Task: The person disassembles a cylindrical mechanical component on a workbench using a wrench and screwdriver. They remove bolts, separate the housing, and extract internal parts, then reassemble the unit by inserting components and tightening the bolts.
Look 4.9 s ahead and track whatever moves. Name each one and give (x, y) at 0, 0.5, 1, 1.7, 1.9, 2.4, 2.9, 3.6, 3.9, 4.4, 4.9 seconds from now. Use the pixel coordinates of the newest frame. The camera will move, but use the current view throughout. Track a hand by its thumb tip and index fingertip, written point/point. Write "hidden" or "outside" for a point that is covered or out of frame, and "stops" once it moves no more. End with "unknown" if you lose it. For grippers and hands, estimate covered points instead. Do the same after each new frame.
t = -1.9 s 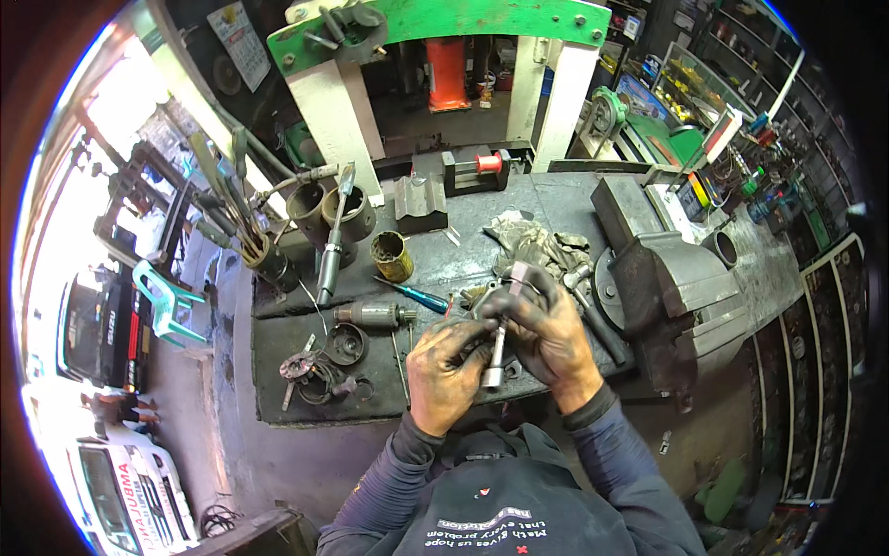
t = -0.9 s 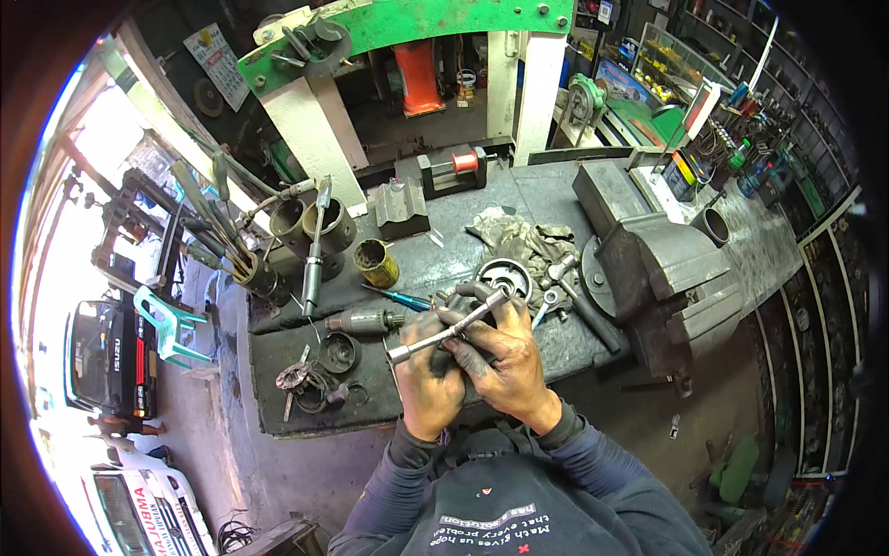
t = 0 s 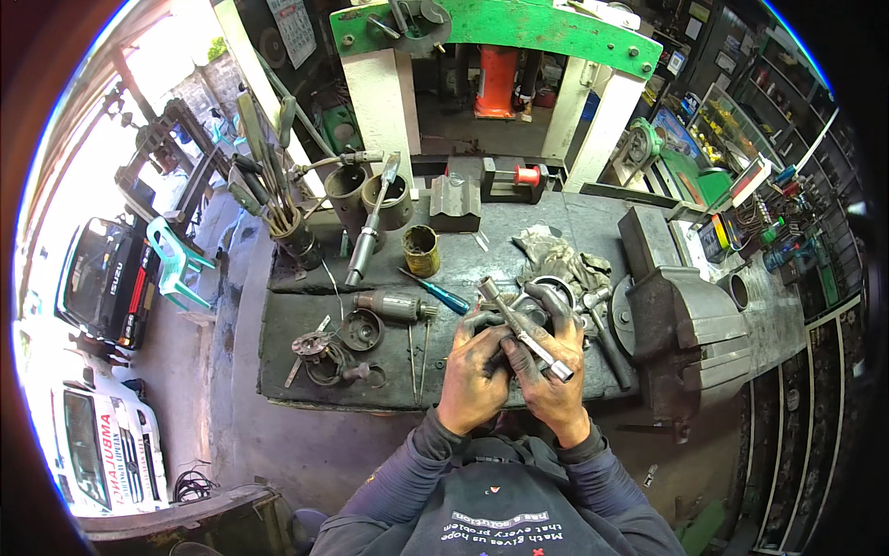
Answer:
T-handle socket wrench: (525, 331) (521, 334) (525, 334) (601, 321) hidden hidden hidden hidden hidden (597, 304) (597, 304)
starter motor housing: (508, 353) (507, 355) (504, 353) (511, 338) stops
dark metal end cover: hidden hidden hidden (527, 321) (526, 323) (522, 318) (523, 318) (524, 319) (529, 322) (628, 336) (580, 354)
left hand: (499, 356)/(511, 327) (506, 357)/(517, 326) (508, 357)/(505, 325) (515, 358)/(511, 333) (517, 358)/(512, 334) (524, 354)/(507, 339) (523, 358)/(508, 338) (522, 353)/(501, 339) (476, 337)/(462, 326) (419, 366)/(411, 355) (514, 342)/(509, 307)
right hand: (505, 347)/(505, 312) (503, 347)/(502, 310) (504, 345)/(506, 319) (604, 322)/(610, 320) (585, 317)/(590, 299) (531, 338)/(528, 308) (531, 339)/(527, 306) (531, 337)/(530, 304) (533, 332)/(531, 299) (624, 325)/(628, 314) (574, 359)/(580, 346)

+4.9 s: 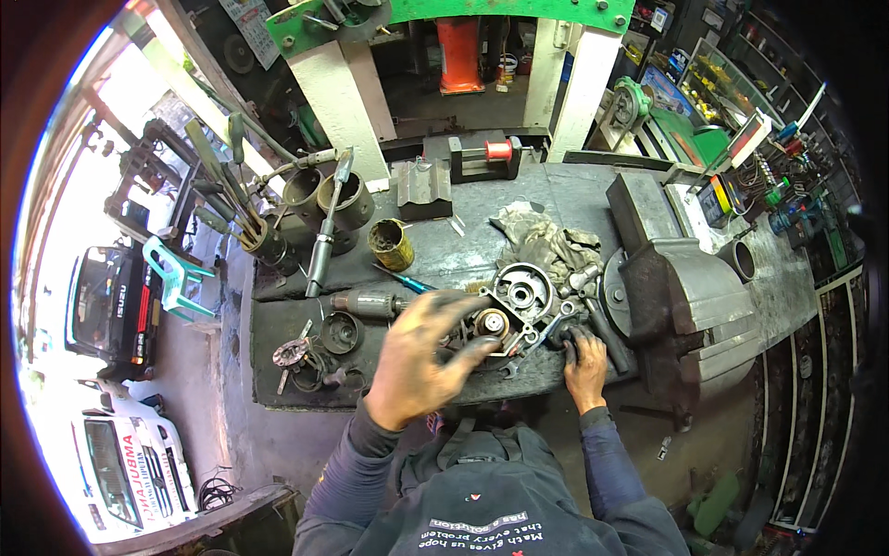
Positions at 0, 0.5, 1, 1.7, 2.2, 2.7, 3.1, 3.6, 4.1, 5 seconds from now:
solenoid plunger with copper disc: (492, 324) (458, 294) (386, 301) (341, 372) (342, 377) (357, 392) (372, 396) (395, 398) (358, 354) (384, 339)
thin coil spring: hidden hidden (459, 334) (429, 367) (425, 344) hidden hidden hidden hidden hidden
left hand: (478, 344)/(470, 306) (457, 297)/(448, 275) (347, 287)/(368, 279) (318, 363)/(333, 355) (313, 366)/(342, 364) (323, 381)/(359, 376) (342, 387)/(373, 384) (364, 385)/(379, 370) (374, 351)/(366, 341) (439, 352)/(433, 336)
right hand: (566, 344)/(572, 329) (558, 342)/(568, 320) (473, 355)/(481, 336) (422, 366)/(432, 356) (415, 346)/(426, 330) (374, 418)/(364, 376) (387, 417)/(380, 381) (416, 422)/(417, 391) (432, 425)/(433, 394) (498, 377)/(532, 316)

